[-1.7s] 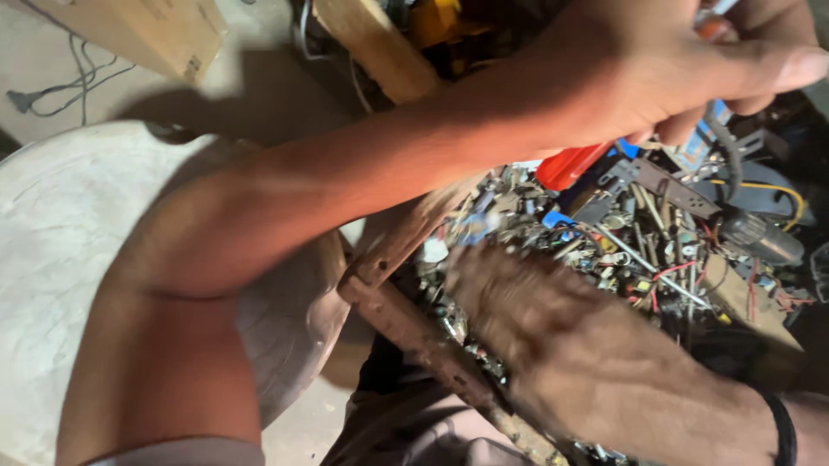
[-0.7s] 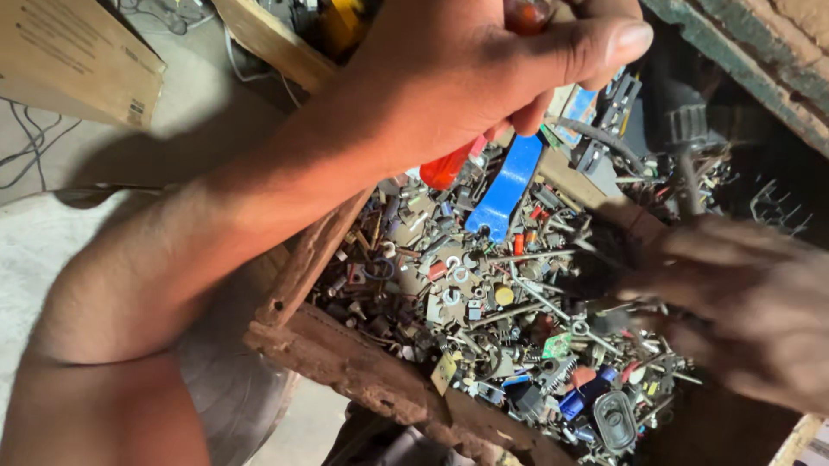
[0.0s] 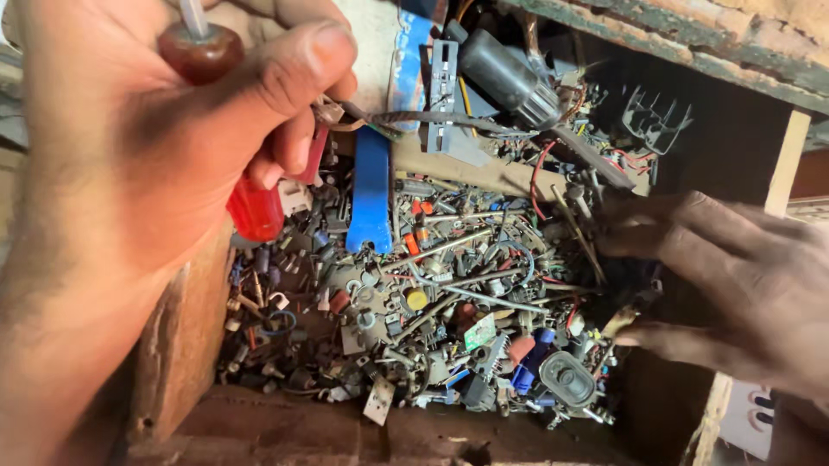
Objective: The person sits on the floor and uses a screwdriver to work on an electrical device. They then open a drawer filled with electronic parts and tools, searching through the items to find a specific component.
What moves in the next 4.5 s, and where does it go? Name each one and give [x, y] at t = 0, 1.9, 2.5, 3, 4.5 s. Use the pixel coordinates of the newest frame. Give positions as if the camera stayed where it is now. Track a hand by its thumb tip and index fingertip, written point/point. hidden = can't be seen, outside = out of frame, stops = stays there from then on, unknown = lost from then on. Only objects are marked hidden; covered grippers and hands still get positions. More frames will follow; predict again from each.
red-handled screwdriver: [205, 58] hidden [168, 99] [283, 164] [290, 209]
left hand: [333, 51]/[317, 56] [406, 12]/[397, 7] [269, 126]/[255, 114] [346, 185]/[349, 166] [356, 231]/[354, 201]
right hand: [632, 339]/[626, 237] [543, 317]/[521, 273] [543, 384]/[502, 382] [575, 397]/[566, 357] [583, 189]/[584, 145]

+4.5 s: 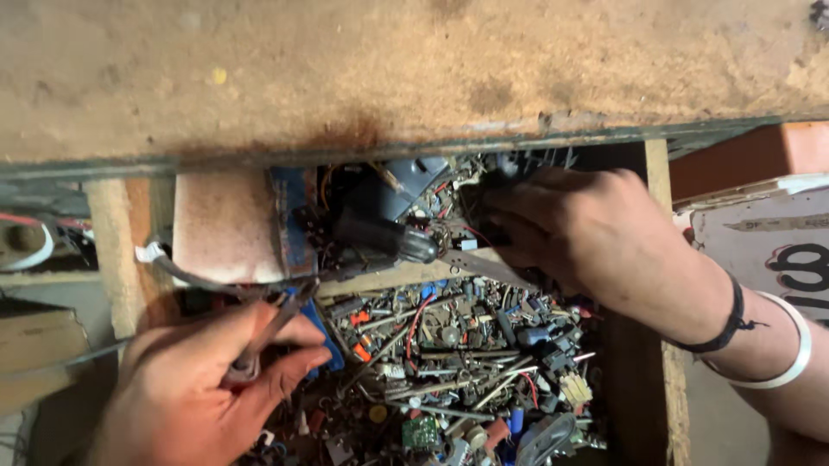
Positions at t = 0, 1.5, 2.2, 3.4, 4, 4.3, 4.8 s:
red-handled screwdriver: [246, 362] [247, 325] [244, 320] hidden [433, 261] [420, 285] [307, 190]
wooden drawer of electronic parts: [402, 317] [402, 317] [402, 317] [413, 304] [466, 271] [528, 257] [498, 155]
small metal screw: hidden hidden hidden hidden hidden [653, 257] [649, 200]
left hand: [312, 356]/[303, 331] [312, 336]/[305, 314] [303, 334]/[302, 310] [188, 459]/[198, 433] [492, 269]/[492, 252] [474, 242]/[463, 235] [348, 179]/[347, 159]
right hand: [516, 241]/[504, 201] [496, 237]/[475, 202] [625, 311]/[624, 298] [689, 414]/[700, 420] [656, 232]/[683, 227] [648, 262]/[656, 258] [643, 211]/[652, 203]

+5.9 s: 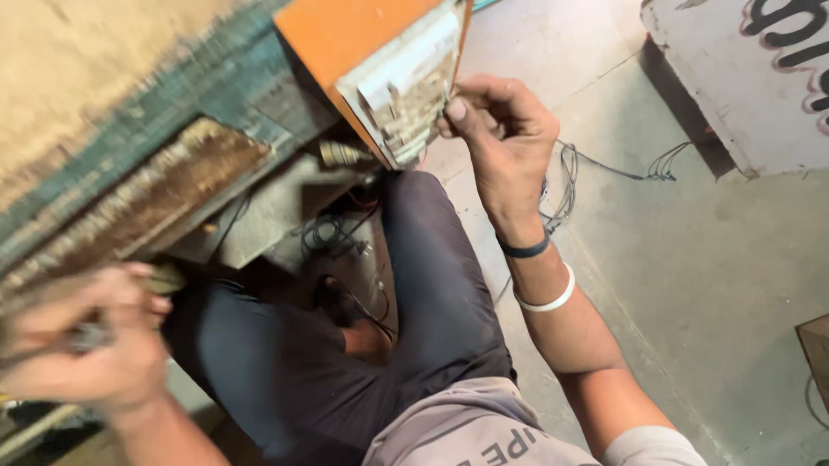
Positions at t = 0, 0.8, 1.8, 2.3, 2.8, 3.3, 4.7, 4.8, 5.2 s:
red-handled screwdriver: [88, 337] [396, 234] [609, 253] [552, 225] [526, 217] [538, 205] stops
small metal screw: [448, 98] hidden hidden hidden [474, 116] [475, 102] stops
left hand: [127, 276]/[128, 279] [435, 234]/[443, 225] [417, 219]/[424, 234] [491, 161]/[529, 163] [475, 149]/[502, 136] [482, 152]/[515, 143] [503, 148]/[517, 154] [503, 146]/[518, 152] [495, 144]/[515, 146]
right hand: [454, 104]/[459, 82] [512, 153]/[499, 136] [610, 289]/[590, 255] [562, 258]/[573, 224] [531, 252]/[549, 213] [559, 239]/[559, 195] [575, 237]/[546, 221] [585, 246]/[561, 224] [573, 224]/[562, 210]

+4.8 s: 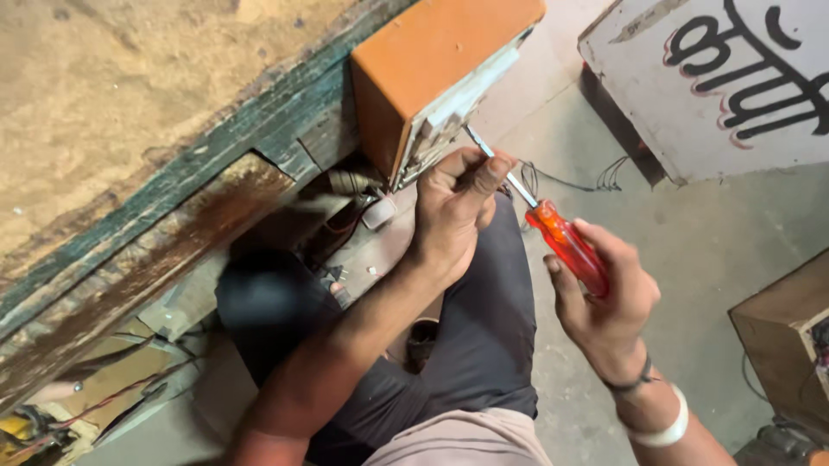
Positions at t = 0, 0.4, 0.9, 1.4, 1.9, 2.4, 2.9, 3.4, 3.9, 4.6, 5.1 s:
red-handled screwdriver: [539, 211] [534, 211] [539, 213] [533, 216] [532, 215] [517, 240] [453, 255] [420, 265] [404, 285] [521, 200] [541, 221]
small metal screw: hidden hidden hidden hidden hidden hidden hidden hidden hidden [489, 220] [472, 172]
left hand: [498, 161]/[508, 166] [491, 160]/[507, 161] [488, 164]/[507, 166] [480, 161]/[496, 167] [475, 161]/[496, 165] [435, 177]/[466, 183] [397, 208]/[454, 187] [362, 249]/[392, 206] [341, 279]/[370, 231] [478, 217]/[487, 225] [458, 174]/[475, 174]
right hand: [582, 250]/[551, 231] [568, 231]/[552, 219] [604, 251]/[551, 256] [541, 252]/[564, 215] [563, 231]/[516, 240] [570, 255]/[526, 256] [447, 266]/[458, 246] [422, 278]/[421, 258] [407, 295]/[405, 280] [492, 217]/[494, 212] [552, 230]/[531, 217]

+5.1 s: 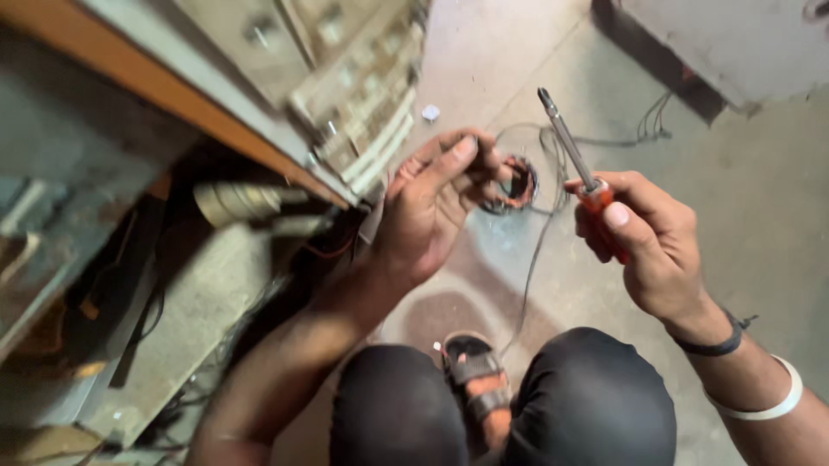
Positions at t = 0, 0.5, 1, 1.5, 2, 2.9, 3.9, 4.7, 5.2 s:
red-handled screwdriver: [592, 192] [610, 228] [567, 240] [562, 246] [560, 239] [549, 220] [500, 259] [496, 245] [495, 245]
small metal screw: [477, 142] [504, 197] [475, 197] [445, 195] [422, 173] [440, 152] [371, 170] [372, 162] [363, 173]
left hand: [458, 150]/[481, 144] [493, 197]/[503, 179] [455, 191]/[470, 173] [429, 196]/[442, 183] [413, 178]/[410, 161] [426, 155]/[466, 145] [362, 187]/[417, 173] [405, 215]/[443, 199] [384, 227]/[357, 203]
right hand: [612, 202]/[574, 189] [628, 245]/[603, 219] [569, 262]/[565, 217] [573, 272]/[575, 225] [560, 267]/[585, 220] [554, 245]/[572, 208] [522, 297]/[512, 233] [529, 254]/[489, 247] [504, 264]/[514, 224]

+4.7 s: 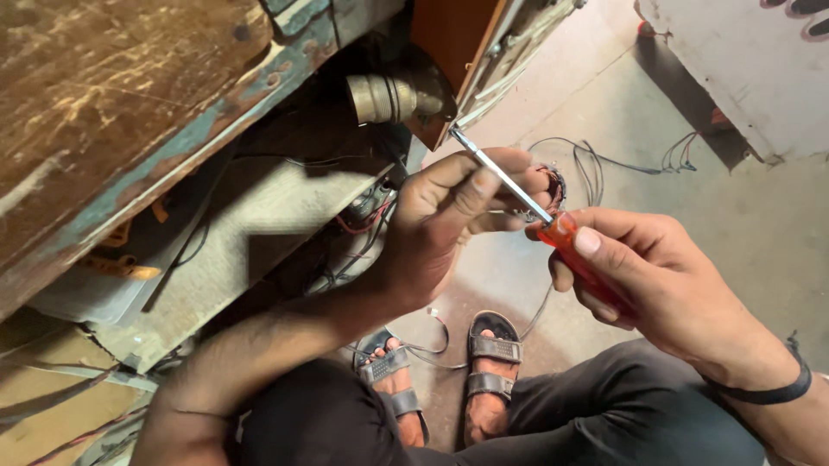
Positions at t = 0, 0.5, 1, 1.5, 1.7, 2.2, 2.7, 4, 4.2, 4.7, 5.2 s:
red-handled screwdriver: [553, 227] [567, 216] [550, 233] [561, 230] [562, 216] [566, 209] [567, 217] [566, 220] [569, 215] [555, 214] [554, 217]
left hand: [481, 178]/[516, 171] [456, 187]/[446, 153] [491, 191]/[531, 170] [505, 174]/[508, 180] [488, 184]/[474, 174] [472, 177]/[451, 134] [473, 196]/[451, 130] [453, 159]/[433, 138] [456, 157]/[436, 136] [445, 141]/[447, 127] [439, 138]/[448, 123]
right hand: [589, 236]/[544, 229] [570, 237]/[594, 195] [594, 214]/[553, 248] [592, 271]/[599, 243] [624, 214]/[571, 251] [581, 252]/[597, 211] [577, 244]/[620, 209] [594, 246]/[597, 220] [593, 241]/[596, 218] [584, 235]/[575, 218] [567, 247]/[580, 203]

